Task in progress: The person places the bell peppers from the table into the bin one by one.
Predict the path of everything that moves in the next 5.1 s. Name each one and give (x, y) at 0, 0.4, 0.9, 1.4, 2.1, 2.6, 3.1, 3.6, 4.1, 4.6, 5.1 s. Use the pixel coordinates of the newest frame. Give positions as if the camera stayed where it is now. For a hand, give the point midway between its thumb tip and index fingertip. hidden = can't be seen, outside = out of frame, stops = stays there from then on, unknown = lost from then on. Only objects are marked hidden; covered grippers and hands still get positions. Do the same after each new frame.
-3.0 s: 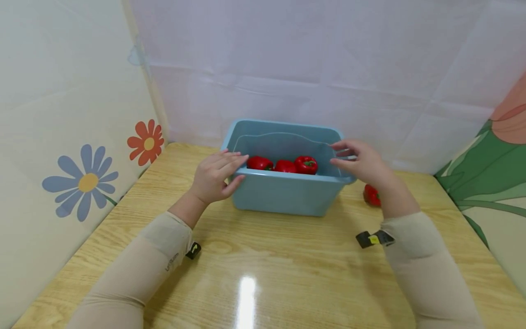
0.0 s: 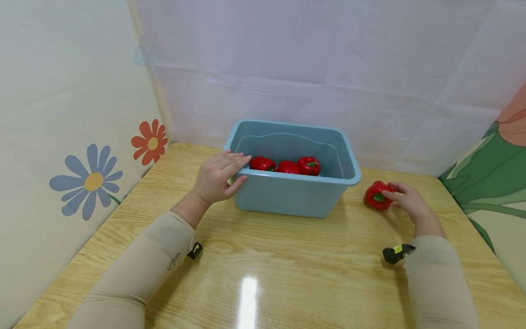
red bell pepper: (380, 196) (379, 196) (377, 197) (374, 198) (371, 200) (372, 196) (379, 182) (383, 171) (386, 161) (380, 150) (361, 151)
right hand: (376, 186) (376, 186) (373, 183) (370, 189) (366, 193) (369, 188) (375, 176) (381, 165) (385, 155) (379, 144) (359, 145)

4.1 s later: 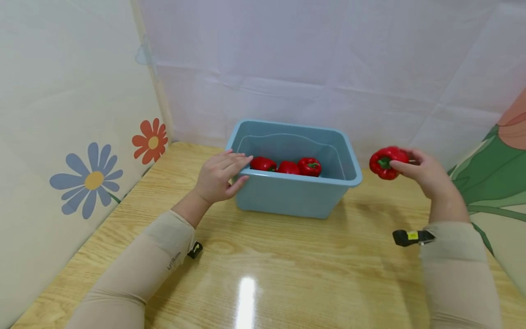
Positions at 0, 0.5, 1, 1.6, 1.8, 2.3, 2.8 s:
red bell pepper: (388, 163) (382, 152) (364, 153) (348, 160) (347, 161) hidden hidden
right hand: (386, 157) (380, 146) (360, 147) (342, 152) stops

